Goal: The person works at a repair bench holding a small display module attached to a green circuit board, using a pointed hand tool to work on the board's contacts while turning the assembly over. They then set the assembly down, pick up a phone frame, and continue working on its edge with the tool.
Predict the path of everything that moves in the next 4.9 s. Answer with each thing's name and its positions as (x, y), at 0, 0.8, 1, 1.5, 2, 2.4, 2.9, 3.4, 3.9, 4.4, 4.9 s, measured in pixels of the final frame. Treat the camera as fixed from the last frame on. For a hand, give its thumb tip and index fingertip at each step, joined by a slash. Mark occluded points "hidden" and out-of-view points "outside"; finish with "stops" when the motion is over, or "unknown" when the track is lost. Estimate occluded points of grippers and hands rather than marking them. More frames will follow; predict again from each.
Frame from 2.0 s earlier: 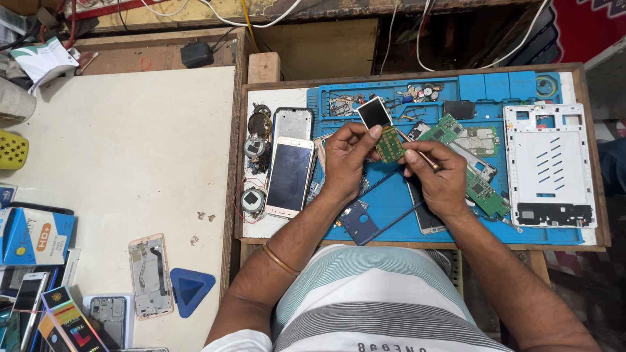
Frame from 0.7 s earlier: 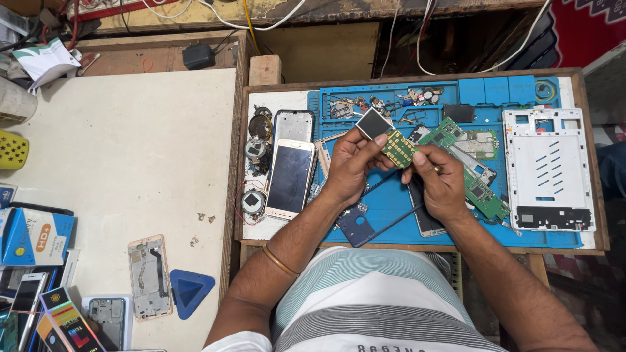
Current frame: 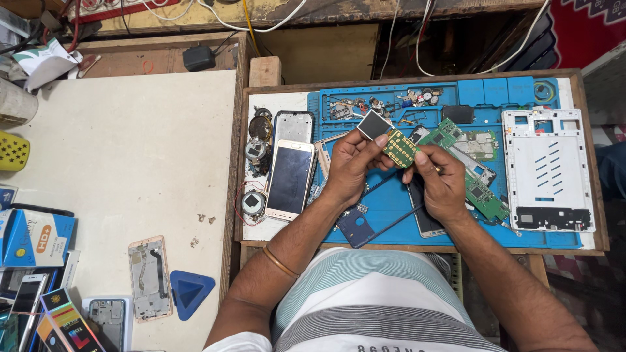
small display with green keypad circuit board: (388, 139) (388, 140) (380, 135) (382, 137) (375, 132) (377, 138) (378, 139) (372, 135) stops
slim rose-gold screwdriver: (431, 164) (428, 161) (435, 149) (416, 164) (417, 157) (422, 155) (410, 164) (415, 161) (402, 167) (399, 167) (419, 167)
left hand: (380, 139)/(388, 137) (383, 142)/(387, 138) (375, 137)/(378, 133) (379, 140)/(380, 136) (374, 135)/(374, 131) (380, 143)/(378, 135) (379, 144)/(374, 140) (372, 139)/(366, 135) (371, 139)/(364, 137) (364, 136)/(361, 131) (368, 137)/(366, 131)
right hand: (420, 156)/(405, 156) (418, 156)/(410, 151) (427, 152)/(421, 140) (410, 172)/(409, 154) (412, 163)/(412, 144) (414, 163)/(414, 143) (404, 172)/(403, 154) (408, 167)/(405, 150) (397, 175)/(394, 158) (396, 175)/(394, 158) (412, 171)/(410, 157)

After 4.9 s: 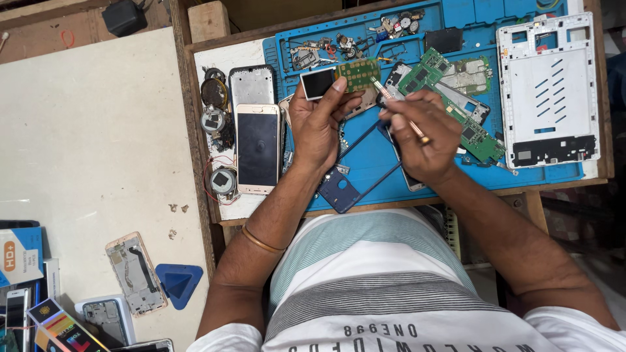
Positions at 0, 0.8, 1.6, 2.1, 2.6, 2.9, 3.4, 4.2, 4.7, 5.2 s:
small display with green keypad circuit board: (339, 78) (354, 85) (354, 87) (352, 86) (350, 83) (351, 84) (352, 85) (360, 93) (375, 106) (379, 95)
slim rose-gold screwdriver: (400, 110) (399, 109) (391, 117) (395, 115) (394, 114) (391, 116) (387, 119) (412, 90) (408, 118) (412, 107)
left hand: (339, 84)/(336, 76) (345, 84)/(353, 88) (347, 85)/(348, 100) (345, 84)/(346, 99) (343, 83)/(345, 96) (343, 83)/(344, 98) (344, 83)/(342, 101) (356, 92)/(360, 96) (374, 107)/(375, 97) (367, 96)/(372, 83)
right hand: (393, 117)/(389, 101) (396, 114)/(389, 97) (386, 120)/(379, 109) (388, 118)/(382, 107) (388, 117)/(381, 106) (385, 120)/(378, 109) (381, 123)/(374, 113) (409, 97)/(401, 87) (390, 108)/(387, 104) (392, 100)/(388, 99)

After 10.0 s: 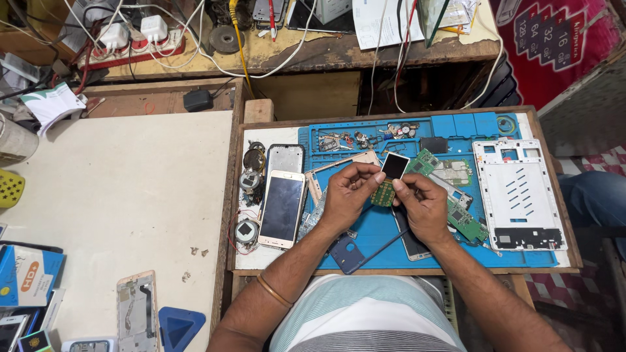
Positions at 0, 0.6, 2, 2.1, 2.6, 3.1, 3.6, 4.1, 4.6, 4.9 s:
small display with green keypad circuit board: (389, 180) (390, 179) (385, 178) (385, 178) (390, 178) (390, 180) (389, 180) (387, 177) (391, 178) (371, 162)
slim rose-gold screwdriver: (415, 189) (412, 188) (412, 189) (412, 189) (415, 191) (415, 192) (412, 191) (409, 191) (417, 187) (427, 181)
left hand: (380, 178)/(380, 173) (380, 179)/(382, 171) (375, 174)/(380, 166) (375, 174)/(380, 166) (379, 177)/(381, 171) (379, 178)/(381, 173) (379, 178)/(381, 174) (377, 177)/(378, 173) (378, 178)/(379, 176) (361, 166)/(363, 166)
right hand: (396, 185)/(392, 185) (399, 184)/(399, 174) (397, 185)/(396, 179) (397, 185)/(396, 179) (401, 185)/(398, 180) (399, 185)/(397, 181) (398, 185)/(396, 182) (396, 186)/(395, 183) (406, 182)/(407, 174) (419, 187)/(420, 174)

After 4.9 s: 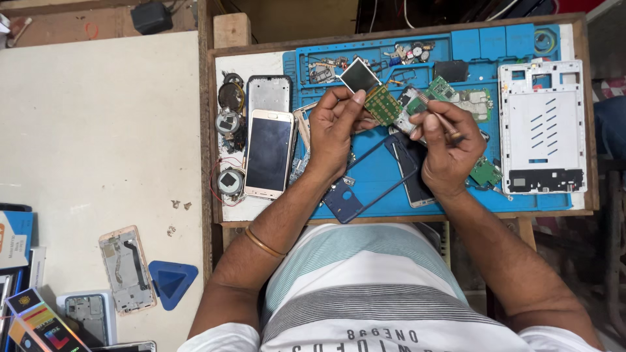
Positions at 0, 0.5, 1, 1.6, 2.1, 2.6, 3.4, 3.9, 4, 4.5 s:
small display with green keypad circuit board: (371, 91) (375, 94) (362, 89) (367, 103) (309, 97) (360, 126) (367, 123) (364, 124) (364, 124) (369, 124)
slim rose-gold screwdriver: (436, 113) (406, 130) (434, 105) (433, 106) (461, 85) (441, 97) (493, 101) (449, 109) (449, 110) (436, 120)
long green circuit board: (466, 134) (466, 134) (466, 134) (466, 134) (446, 133) (438, 135) (478, 133) (492, 123) stops
grey metal phone frame with black edge: (430, 117) (430, 117) (430, 117) (430, 117) (430, 117) (430, 117) (430, 117) (440, 129) (444, 119) (418, 111)
left hand: (359, 97)/(362, 96) (362, 99)/(363, 99) (350, 95)/(352, 95) (361, 113)/(339, 71) (310, 104)/(287, 74) (357, 135)/(348, 96) (364, 153)/(355, 101) (365, 146)/(357, 115) (364, 143)/(356, 115) (357, 119)/(358, 85)
right hand: (427, 120)/(430, 105) (403, 131)/(401, 117) (423, 117)/(423, 101) (430, 109)/(424, 99) (437, 108)/(445, 93) (404, 148)/(427, 101) (450, 131)/(472, 92) (421, 155)/(437, 117) (429, 141)/(438, 114) (444, 114)/(439, 105)

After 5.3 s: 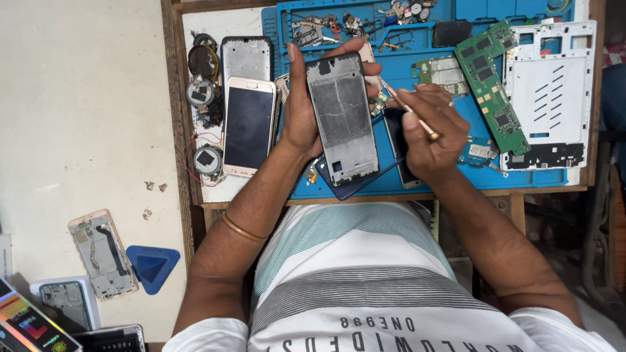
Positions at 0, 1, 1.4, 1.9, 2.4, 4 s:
slim rose-gold screwdriver: (408, 109) (398, 108) (394, 118) (382, 140) (365, 158) (408, 101)
grey metal phone frame with black edge: (343, 119) (363, 127) (348, 112) (317, 94) (320, 96) (329, 91)
left hand: (287, 52)/(362, 42) (323, 74)/(382, 66) (298, 65)/(357, 47) (242, 62)/(304, 28) (257, 52)/(320, 28) (263, 55)/(300, 22)
right hand: (409, 113)/(404, 92) (392, 115)/(392, 94) (386, 116)/(382, 105) (367, 134)/(370, 141) (351, 163)/(348, 154) (388, 111)/(379, 99)

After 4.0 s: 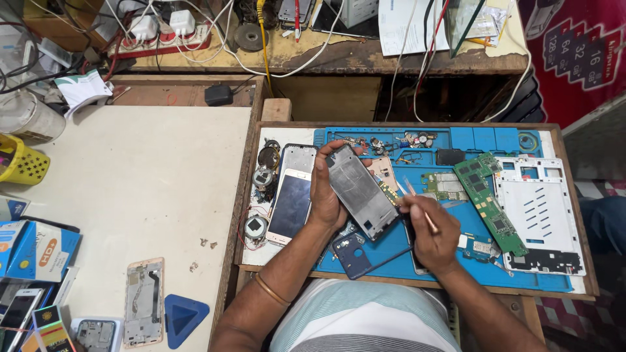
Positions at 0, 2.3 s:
grey metal phone frame with black edge: (361, 192) (377, 192)

